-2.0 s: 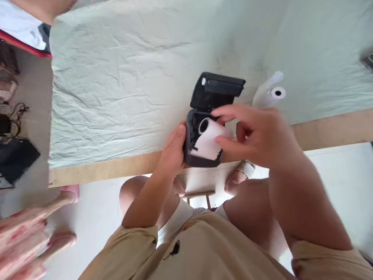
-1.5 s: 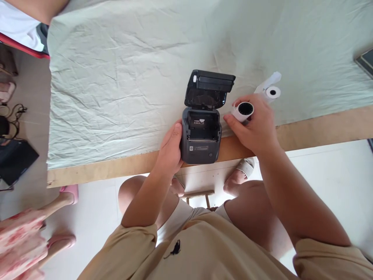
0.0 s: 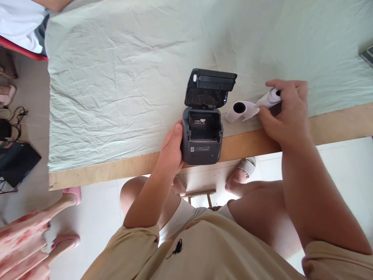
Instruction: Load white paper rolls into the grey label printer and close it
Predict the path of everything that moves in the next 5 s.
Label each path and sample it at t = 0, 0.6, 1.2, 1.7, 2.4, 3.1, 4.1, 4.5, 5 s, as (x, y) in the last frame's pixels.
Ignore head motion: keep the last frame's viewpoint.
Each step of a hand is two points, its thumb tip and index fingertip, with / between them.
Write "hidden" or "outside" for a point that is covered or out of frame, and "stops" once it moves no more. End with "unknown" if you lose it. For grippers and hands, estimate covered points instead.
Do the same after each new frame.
thick white paper roll with narrow core: (269, 100) (245, 119) (203, 135) (206, 148) (204, 150) (200, 149) (308, 86) (281, 95) (275, 96)
left hand: (183, 116)/(191, 125) (190, 122)/(195, 123) (199, 135)/(198, 120) (206, 141)/(195, 118) (200, 137)/(196, 118) (177, 117)/(187, 130) (185, 123)/(189, 122) stops
right hand: (258, 107)/(263, 85) (233, 125)/(231, 106) (202, 147)/(205, 148) (236, 126)/(236, 113) (210, 135)/(233, 142) (211, 142)/(236, 145) (287, 93)/(284, 71) (263, 102)/(270, 89) (230, 119)/(225, 101)

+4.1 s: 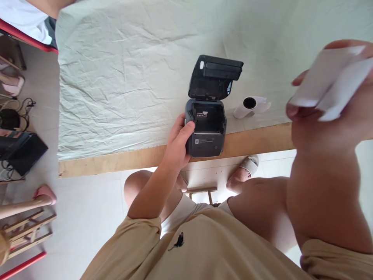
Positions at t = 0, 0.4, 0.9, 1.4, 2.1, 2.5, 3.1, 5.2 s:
grey label printer: (206, 122) (208, 123) (208, 123) (208, 123) (210, 123) (210, 124) (210, 129) (209, 124)
thin white paper roll with wide black core: (245, 107) (245, 107) (242, 108) (256, 98) (211, 127) (211, 129) (209, 142) hidden
thick white paper roll with narrow core: (326, 79) (294, 91) (291, 89) stops
left hand: (195, 116)/(197, 116) (196, 115)/(198, 117) (195, 115)/(198, 117) (196, 116)/(198, 116) (207, 132)/(204, 117) (214, 140)/(202, 116) (205, 123)/(203, 117) (192, 112)/(202, 118)
right hand: (300, 89)/(299, 66) (272, 99)/(281, 86) (237, 115)/(234, 96) (247, 113)/(249, 91) (209, 138)/(210, 142) (242, 119)/(256, 83) (215, 132)/(217, 105) unknown

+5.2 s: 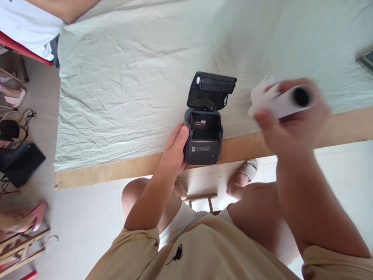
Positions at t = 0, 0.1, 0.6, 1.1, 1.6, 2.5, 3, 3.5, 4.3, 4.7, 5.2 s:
thin white paper roll with wide black core: hidden (248, 109) (237, 114) stops
thick white paper roll with narrow core: (262, 95) (262, 95) (262, 95) (273, 101) (267, 102) (265, 107) (209, 127) (207, 126) (203, 129) (207, 132) (207, 132)
left hand: (185, 120)/(197, 125) (186, 120)/(197, 124) (187, 119)/(198, 125) (188, 120)/(197, 125) (186, 119)/(197, 124) (197, 125)/(199, 123) (195, 125)/(199, 122) (194, 126)/(197, 122) (192, 126)/(196, 125) (198, 133)/(199, 123) (199, 133)/(200, 125)

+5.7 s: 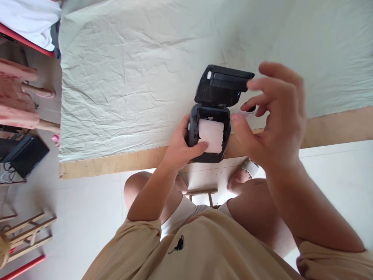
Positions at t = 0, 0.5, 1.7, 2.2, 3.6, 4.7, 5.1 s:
thin white paper roll with wide black core: (248, 111) (248, 111) (248, 111) hidden (248, 109) (214, 119) (208, 126)
thick white paper roll with narrow core: (211, 132) (208, 147) (208, 129) (215, 132) (285, 89) stops
left hand: (214, 145)/(201, 119) (208, 139)/(199, 116) (183, 110)/(199, 122) (206, 127)/(208, 125) (197, 119)/(203, 123) (199, 120)/(202, 123) (196, 121)/(201, 119)
right hand: (236, 116)/(236, 101) (218, 134)/(242, 141) (237, 117)/(243, 123) (218, 132)/(210, 125) (236, 115)/(242, 97) (219, 122)/(209, 124) (210, 131)/(206, 138)

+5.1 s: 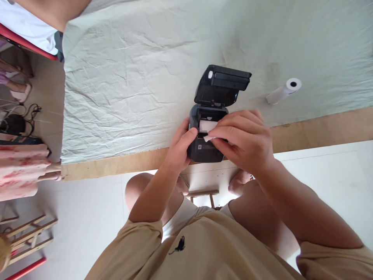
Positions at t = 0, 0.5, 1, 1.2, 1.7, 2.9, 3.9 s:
thin white paper roll with wide black core: (210, 127) (211, 130) (211, 144) (210, 144) (211, 140) (210, 137) (212, 145)
left hand: (198, 122)/(203, 120) (211, 143)/(196, 107) (210, 146)/(196, 109) (207, 133)/(196, 111) (207, 128)/(201, 115) (204, 123)/(213, 130) (195, 115)/(205, 122)
right hand: (212, 132)/(208, 139) (237, 121)/(245, 99) (223, 126)/(220, 104) (215, 131)/(214, 107) (215, 126)/(214, 102) (215, 127)/(217, 104) (216, 143)/(217, 107)

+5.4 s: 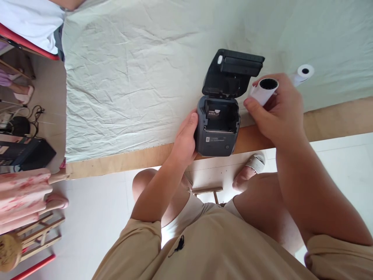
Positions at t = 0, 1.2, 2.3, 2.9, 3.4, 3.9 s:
thin white paper roll with wide black core: (262, 93) (250, 96) stops
thick white paper roll with narrow core: (300, 75) (321, 67) (219, 127) (219, 141) (219, 139) (217, 136)
left hand: (197, 107)/(209, 114) (210, 111)/(213, 110) (223, 133)/(206, 103) (219, 123)/(212, 111) (217, 121)/(212, 112) (199, 104)/(209, 110)
right hand: (241, 101)/(250, 88) (272, 102)/(325, 49) (248, 106)/(261, 76) (223, 126)/(251, 128) (221, 125)/(249, 127) (222, 125)/(245, 125)

